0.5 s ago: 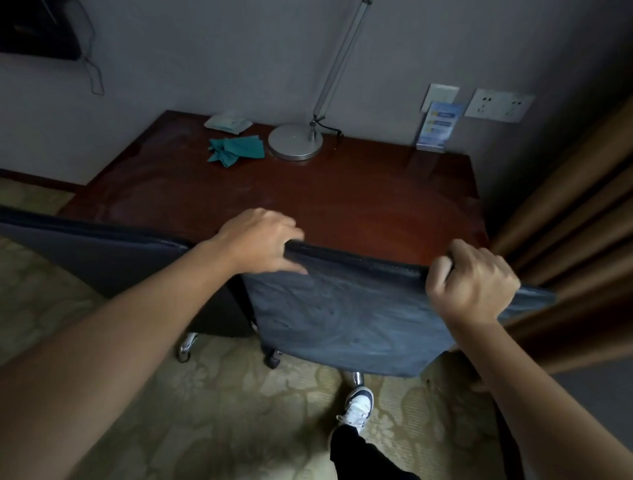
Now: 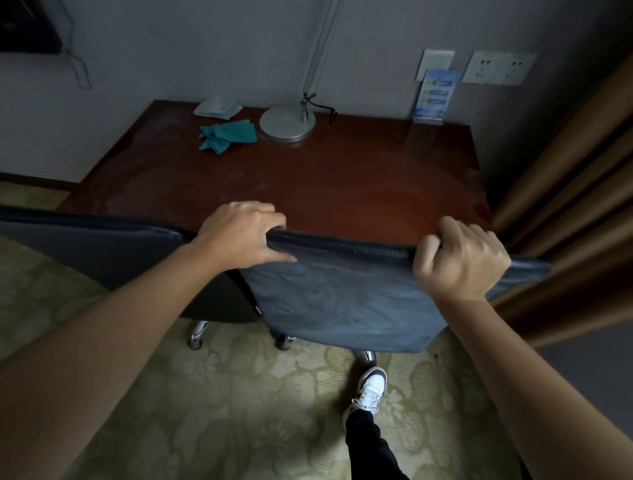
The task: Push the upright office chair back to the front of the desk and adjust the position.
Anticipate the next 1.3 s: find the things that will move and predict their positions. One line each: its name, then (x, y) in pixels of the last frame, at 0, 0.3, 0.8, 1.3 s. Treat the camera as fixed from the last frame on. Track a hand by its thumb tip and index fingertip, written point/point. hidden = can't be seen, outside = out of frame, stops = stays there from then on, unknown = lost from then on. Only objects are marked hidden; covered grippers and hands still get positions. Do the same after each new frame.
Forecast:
office chair with gray-blue backrest: (356, 294) (362, 291) (356, 306) (294, 309)
left hand: (300, 258)/(281, 239) (301, 262)/(283, 243) (294, 271)/(286, 242) (123, 206)/(130, 192)
right hand: (447, 235)/(447, 251) (451, 243)/(451, 258) (447, 253)/(446, 270) (213, 237)/(219, 221)

